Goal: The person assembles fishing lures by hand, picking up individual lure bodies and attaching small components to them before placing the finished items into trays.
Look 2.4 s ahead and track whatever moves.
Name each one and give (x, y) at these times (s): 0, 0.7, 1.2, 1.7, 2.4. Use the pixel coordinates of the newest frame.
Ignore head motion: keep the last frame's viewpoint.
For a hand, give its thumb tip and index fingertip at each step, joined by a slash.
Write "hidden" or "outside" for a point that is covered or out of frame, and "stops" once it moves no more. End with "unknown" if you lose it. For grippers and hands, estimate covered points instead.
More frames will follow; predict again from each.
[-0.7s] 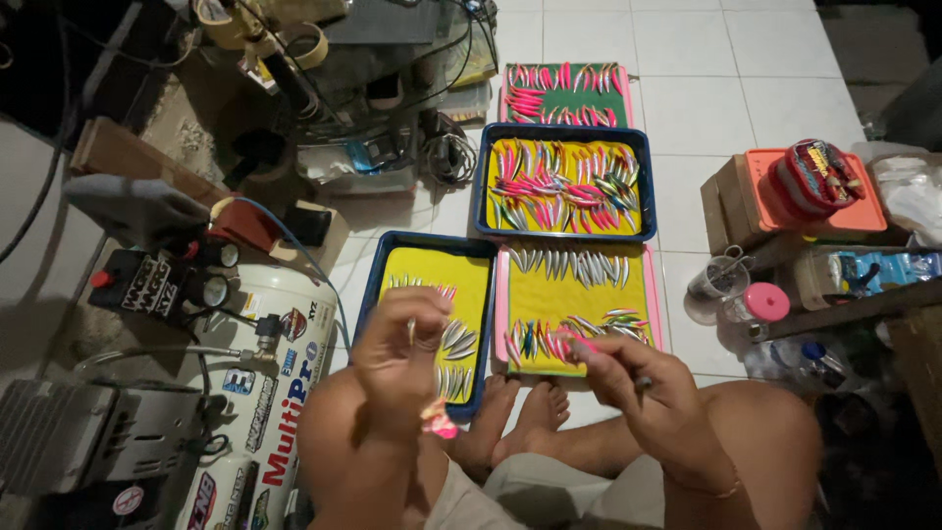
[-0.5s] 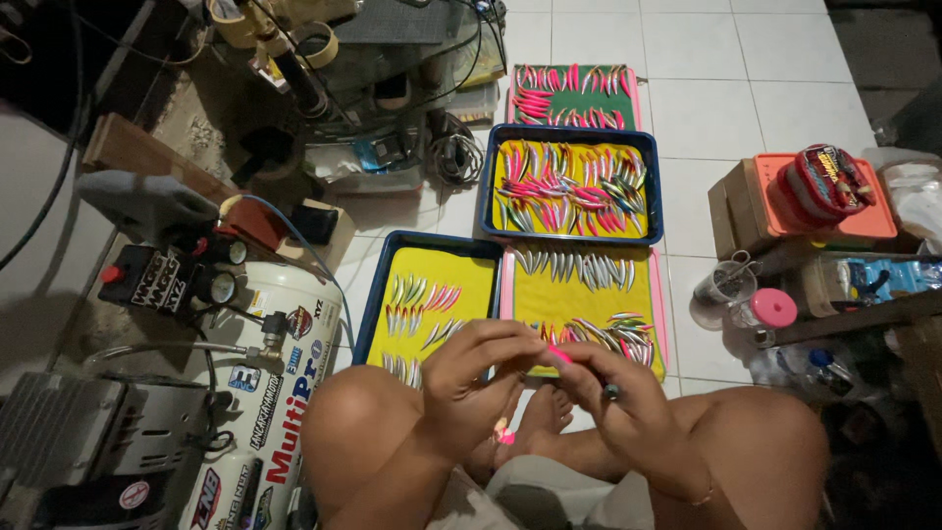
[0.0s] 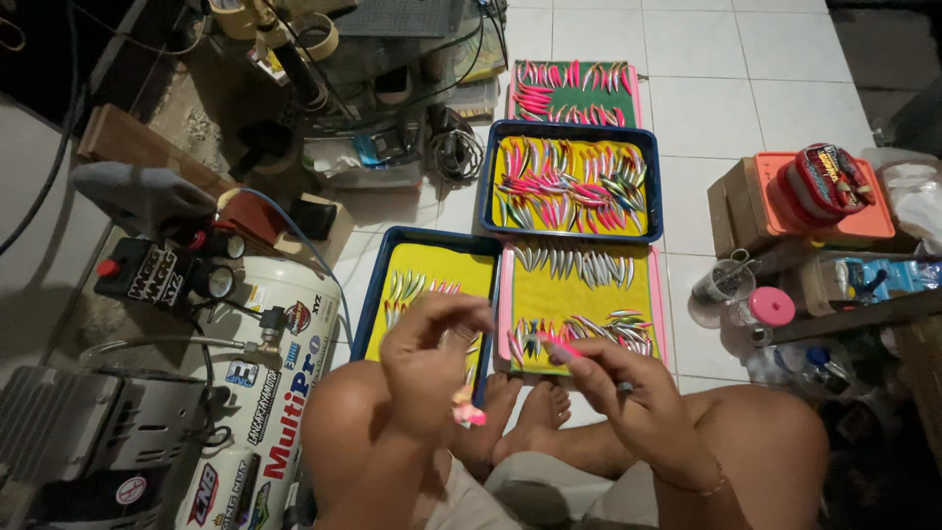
pink fishing lure: (564, 349) (532, 322) (283, 257) (423, 286) (431, 291)
thin dark hand tool: (621, 387) (579, 383) (647, 283) (595, 286) (604, 279)
left hand: (493, 319)/(491, 308) (536, 321)/(541, 315) (287, 269)/(314, 271) (420, 296)/(426, 302) (442, 304)/(443, 318)
right hand: (575, 360)/(550, 351) (545, 353)/(548, 371) (634, 277)/(637, 280) (581, 286)/(591, 286) (593, 280)/(597, 281)

